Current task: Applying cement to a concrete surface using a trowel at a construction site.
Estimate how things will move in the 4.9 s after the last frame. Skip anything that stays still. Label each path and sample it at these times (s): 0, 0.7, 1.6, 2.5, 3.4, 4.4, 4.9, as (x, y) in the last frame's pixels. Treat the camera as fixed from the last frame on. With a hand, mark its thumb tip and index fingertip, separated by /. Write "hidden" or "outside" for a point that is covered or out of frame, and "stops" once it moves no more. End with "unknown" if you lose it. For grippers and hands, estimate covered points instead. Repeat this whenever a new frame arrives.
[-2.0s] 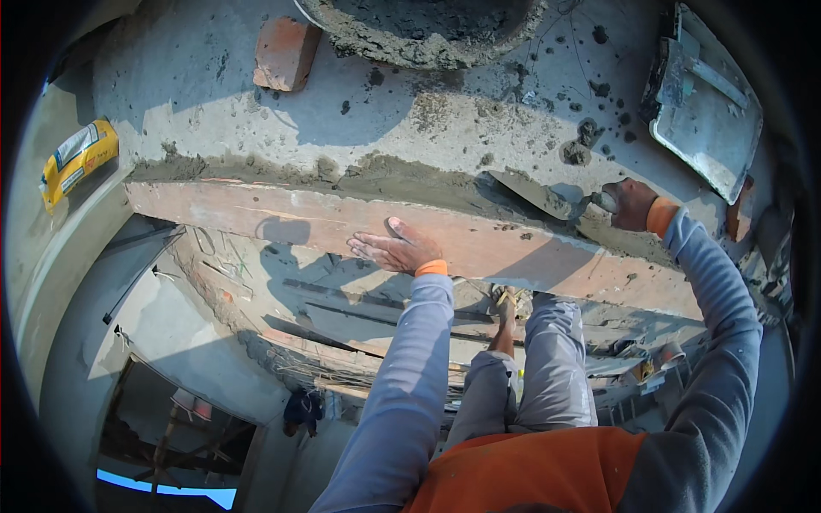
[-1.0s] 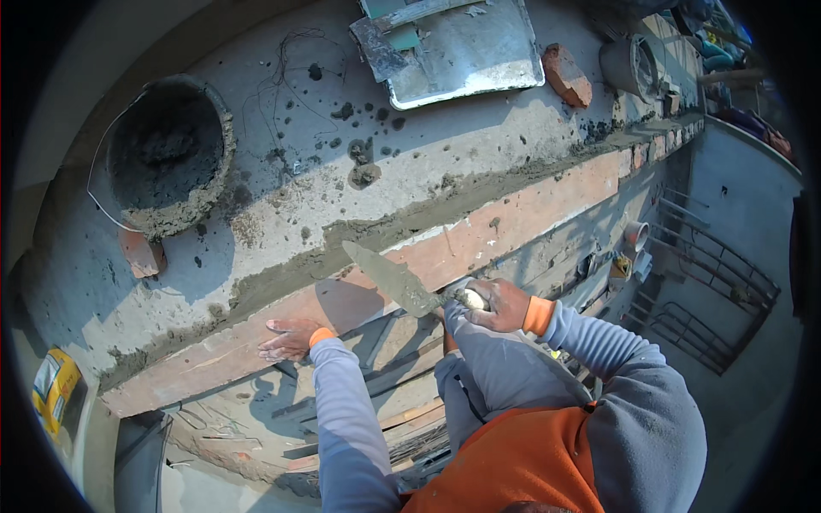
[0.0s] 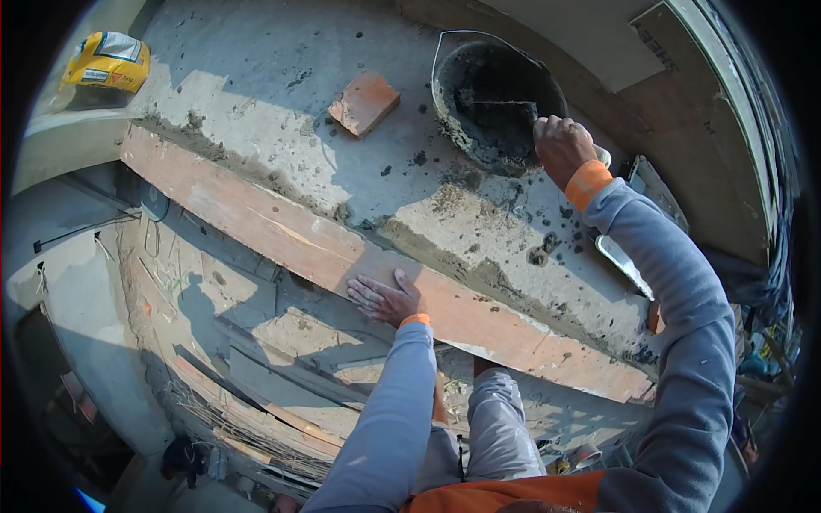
steel trowel with wooden handle: (511, 115) (527, 100) (496, 138) (368, 221) (366, 224) (359, 214) (402, 215)
right hand: (554, 138)/(559, 132) (565, 132)/(568, 127) (536, 181)/(529, 176) (401, 280)/(398, 252) (427, 242)/(420, 238) (411, 208)/(405, 203) (457, 227)/(441, 211)

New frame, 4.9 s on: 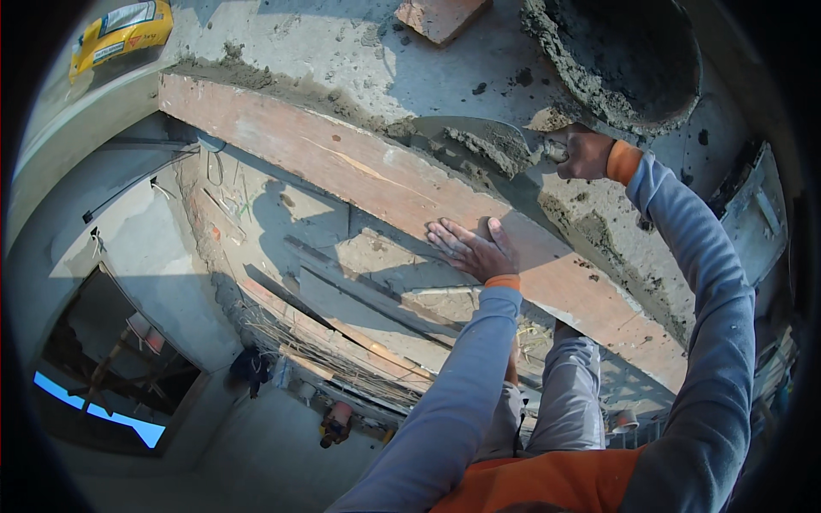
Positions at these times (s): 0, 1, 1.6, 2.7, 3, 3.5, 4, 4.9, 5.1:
steel trowel with wooden handle: (498, 145) (450, 129) (487, 175) (648, 115) (625, 146) (644, 196) (683, 160) (675, 172) (607, 185)
cement bucket with wire handle: (613, 55) (613, 55) (613, 55) (613, 55) (613, 55) (633, 173) (645, 152) (626, 141) (630, 142)
left hand: (491, 219)/(441, 221) (493, 220)/(442, 220) (488, 217)/(434, 221) (480, 216)/(433, 215) (521, 94)/(449, 56) (652, 263)/(640, 155) (703, 171)/(664, 127) (671, 124)/(620, 110) (674, 134)/(623, 120)
right hand: (564, 170)/(545, 145) (521, 139)/(508, 125) (566, 195)/(552, 172) (661, 200)/(667, 197) (640, 216)/(643, 213) (622, 254)/(639, 237) (669, 218)/(672, 209) (655, 240)/(661, 225) (617, 250)/(622, 243)

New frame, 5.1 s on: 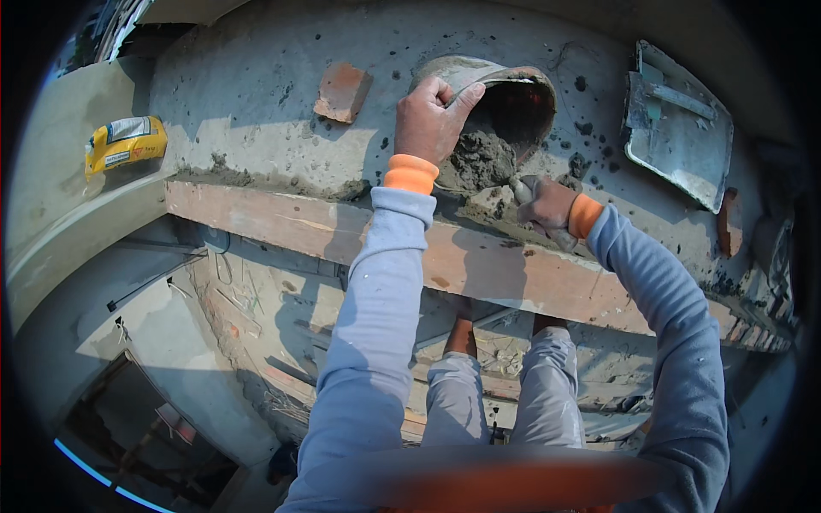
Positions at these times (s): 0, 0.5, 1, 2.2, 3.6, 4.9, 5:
steel trowel with wooden handle: (494, 167) (503, 120) (550, 103) (479, 154) (338, 162) (289, 152) (285, 117)
cement bucket with wire handle: (488, 122) (485, 121) (491, 117) (479, 105) (429, 65) stops
left hand: (482, 89)/(446, 107) (477, 77)/(441, 99) (498, 74)/(459, 96) (452, 34)/(422, 58) (311, 227)/(294, 246) (320, 229)/(299, 247) (312, 232)/(294, 250)
right hand: (531, 215)/(534, 208) (552, 183)/(550, 168) (567, 169)/(564, 154) (512, 201)/(517, 191) (378, 198)/(376, 182) (323, 188)/(325, 171) (313, 182)/(310, 158)

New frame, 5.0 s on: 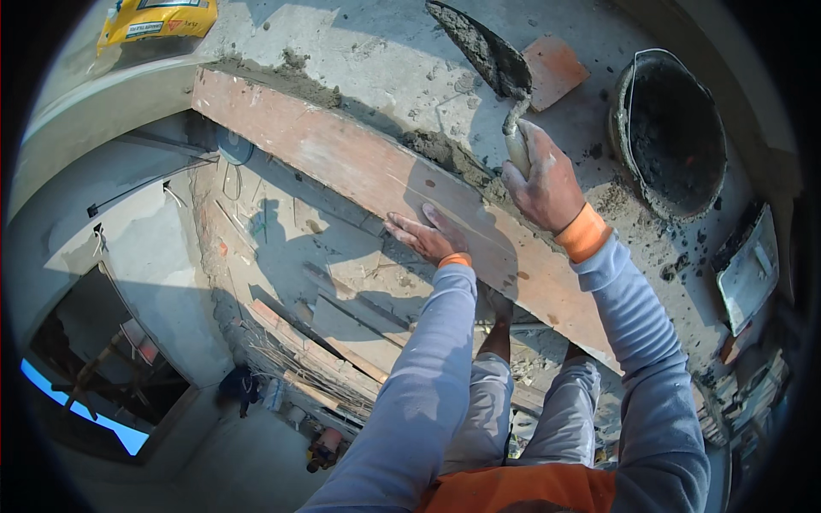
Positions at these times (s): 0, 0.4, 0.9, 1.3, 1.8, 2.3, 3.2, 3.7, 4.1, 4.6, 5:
steel trowel with wooden handle: (500, 69) (477, 102) (486, 157) (468, 165) (529, 187) (514, 212) (543, 199) (558, 243) (569, 243) (629, 281) (706, 161)
left hand: (422, 206)/(385, 215) (435, 202)/(394, 213) stops
right hand: (505, 177)/(511, 143) (512, 200)/(517, 161) (545, 177)/(542, 161) (530, 176)/(520, 162) (583, 211)/(580, 193) (584, 227)/(573, 205) (600, 226)/(591, 202) (619, 262)/(613, 242) (621, 269)/(616, 253) (673, 326)/(677, 299) (736, 230)/(745, 209)

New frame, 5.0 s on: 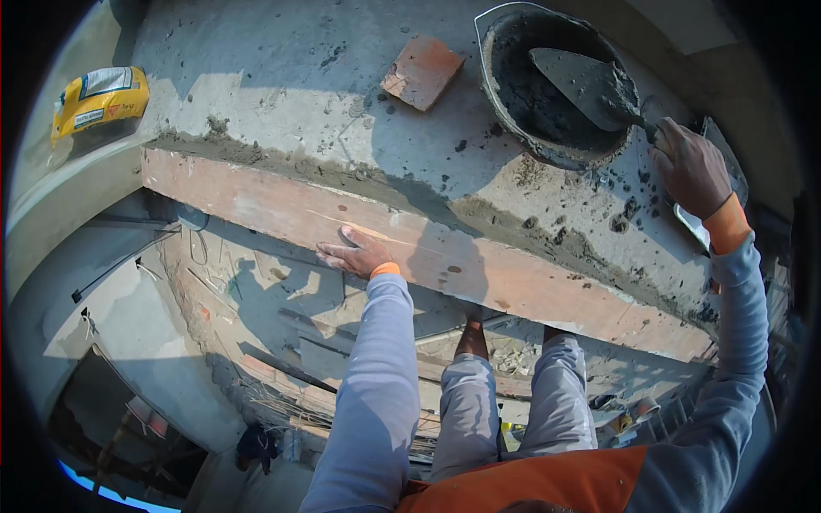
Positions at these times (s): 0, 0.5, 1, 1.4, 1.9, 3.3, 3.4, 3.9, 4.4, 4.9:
steel trowel with wooden handle: (598, 92) (598, 63) (580, 133) (584, 96) (642, 131) (597, 150) (598, 174) (621, 138) (639, 163) (581, 191)
cement bucket with wire handle: (558, 90) (558, 90) (558, 90) (558, 90) (558, 90) (624, 163) (623, 160) (631, 163) (636, 178) (639, 181)
right hand: (657, 149)/(661, 123) (636, 96)/(634, 85) (633, 163)/(626, 155) (653, 148)/(647, 122) (621, 199)/(635, 180) (616, 207)/(613, 190) (619, 222)/(617, 209) (626, 209)/(623, 198) (637, 212)/(641, 200) (600, 247)/(595, 227)

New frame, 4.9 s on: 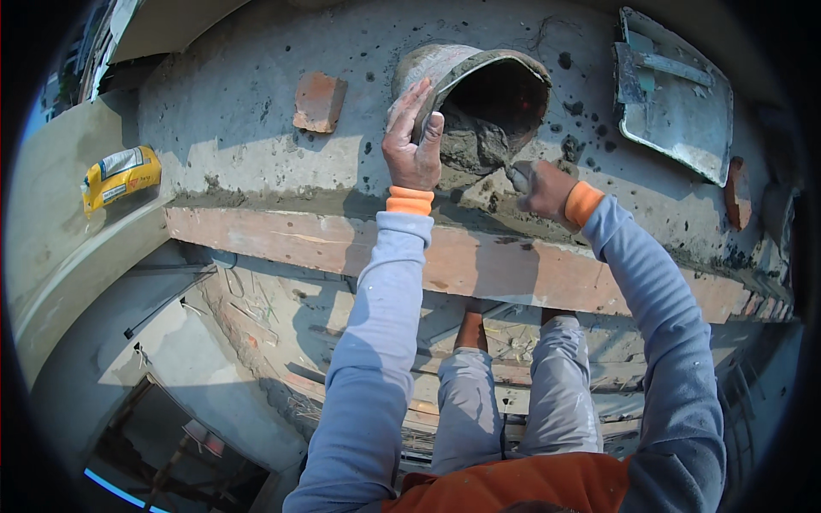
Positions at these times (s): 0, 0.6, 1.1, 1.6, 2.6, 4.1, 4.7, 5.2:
steel trowel with wooden handle: (482, 149) (531, 101) (483, 147) (452, 76) (256, 128) (245, 193) (287, 187) (278, 196)
cement bucket with wire handle: (472, 109) (467, 116) (466, 107) (406, 81) (400, 73) stops
left hand: (444, 116)/(425, 85) (454, 120)/(431, 92) (425, 106)/(413, 86) (331, 109)/(345, 115) (291, 232)/(276, 253) stops
right hand: (522, 201)/(517, 182) (559, 170)/(561, 147) (527, 188)/(519, 169) (527, 172)/(516, 148) (288, 179)/(285, 153) (271, 209)/(270, 190) (308, 173)/(311, 162) (302, 179)/(302, 170)

